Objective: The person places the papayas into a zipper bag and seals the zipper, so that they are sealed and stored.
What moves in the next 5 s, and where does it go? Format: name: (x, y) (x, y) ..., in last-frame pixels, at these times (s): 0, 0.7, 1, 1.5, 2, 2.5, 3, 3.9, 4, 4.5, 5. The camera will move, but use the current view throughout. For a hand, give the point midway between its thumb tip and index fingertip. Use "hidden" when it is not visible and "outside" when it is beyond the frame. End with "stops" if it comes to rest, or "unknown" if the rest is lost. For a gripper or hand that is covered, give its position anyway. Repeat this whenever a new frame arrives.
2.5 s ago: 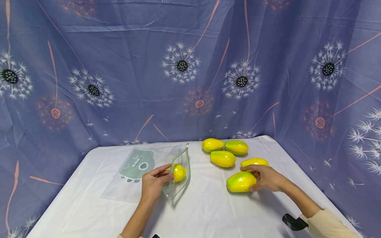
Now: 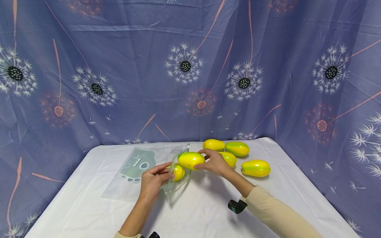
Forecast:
yellow-green papaya: (174, 173) (165, 172) (161, 171) (155, 171) (152, 171) (148, 172) stops
yellow-green papaya: (191, 161) (183, 165) (180, 165) (177, 168) (172, 168) (168, 167) stops
right hand: (196, 161) (188, 166) (185, 165) (180, 168) (177, 169) (173, 167) (181, 164) (220, 150) (222, 151) (227, 155) (229, 159)

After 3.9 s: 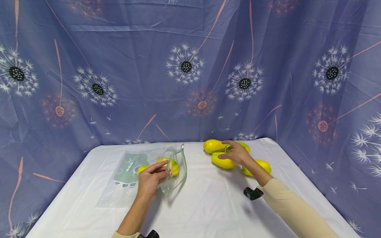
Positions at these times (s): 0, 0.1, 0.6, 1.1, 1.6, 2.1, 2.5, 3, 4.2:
yellow-green papaya: (224, 160) (224, 160) (224, 160) (224, 160) (224, 160) (223, 158) (217, 157) (208, 159) (189, 173)
right hand: (221, 150) (222, 151) (228, 156) (230, 160) (230, 160) (228, 159) (223, 158) (213, 160) (193, 174)

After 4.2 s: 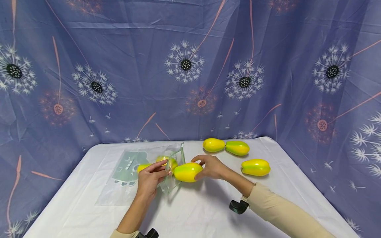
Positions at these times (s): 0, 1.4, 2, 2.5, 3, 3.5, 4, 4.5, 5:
yellow-green papaya: (167, 164) (162, 158) (160, 158) (157, 157) stops
yellow-green papaya: (188, 172) (178, 172) (174, 171) (170, 172) stops
right hand: (193, 173) (182, 171) (179, 169) (176, 171) (176, 171) (193, 160) (224, 153) (252, 152) (265, 155)

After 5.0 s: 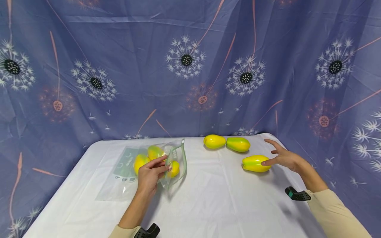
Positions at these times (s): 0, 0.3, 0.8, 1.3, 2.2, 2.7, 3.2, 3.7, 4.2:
yellow-green papaya: (257, 163) (257, 163) (256, 163) (254, 163) (232, 160) (212, 157) (197, 156) (186, 155) (182, 156)
right hand: (266, 152) (268, 155) (266, 162) (262, 163) (239, 160) (219, 157) (201, 155) (190, 155) (185, 157)

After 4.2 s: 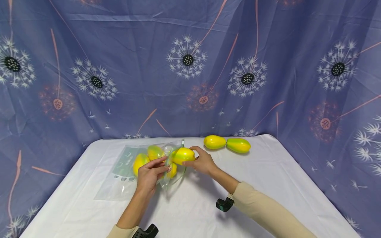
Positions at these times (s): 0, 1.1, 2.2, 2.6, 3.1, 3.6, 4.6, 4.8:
yellow-green papaya: (182, 156) (176, 157) (170, 156) stops
right hand: (185, 157) (182, 158) (181, 156) (197, 151) (218, 148) (232, 132) (246, 137) (245, 140)

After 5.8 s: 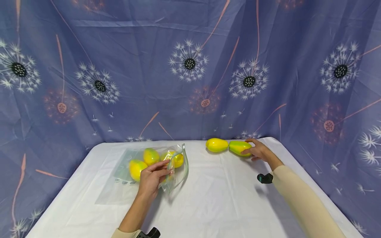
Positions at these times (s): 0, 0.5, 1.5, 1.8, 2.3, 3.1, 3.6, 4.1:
mostly green papaya: (240, 149) (243, 148) (233, 147) (226, 147) (213, 154) (194, 163) (188, 169) (183, 171)
right hand: (245, 147) (248, 147) (237, 146) (230, 147) (217, 153) (198, 163) (191, 169) (186, 171)

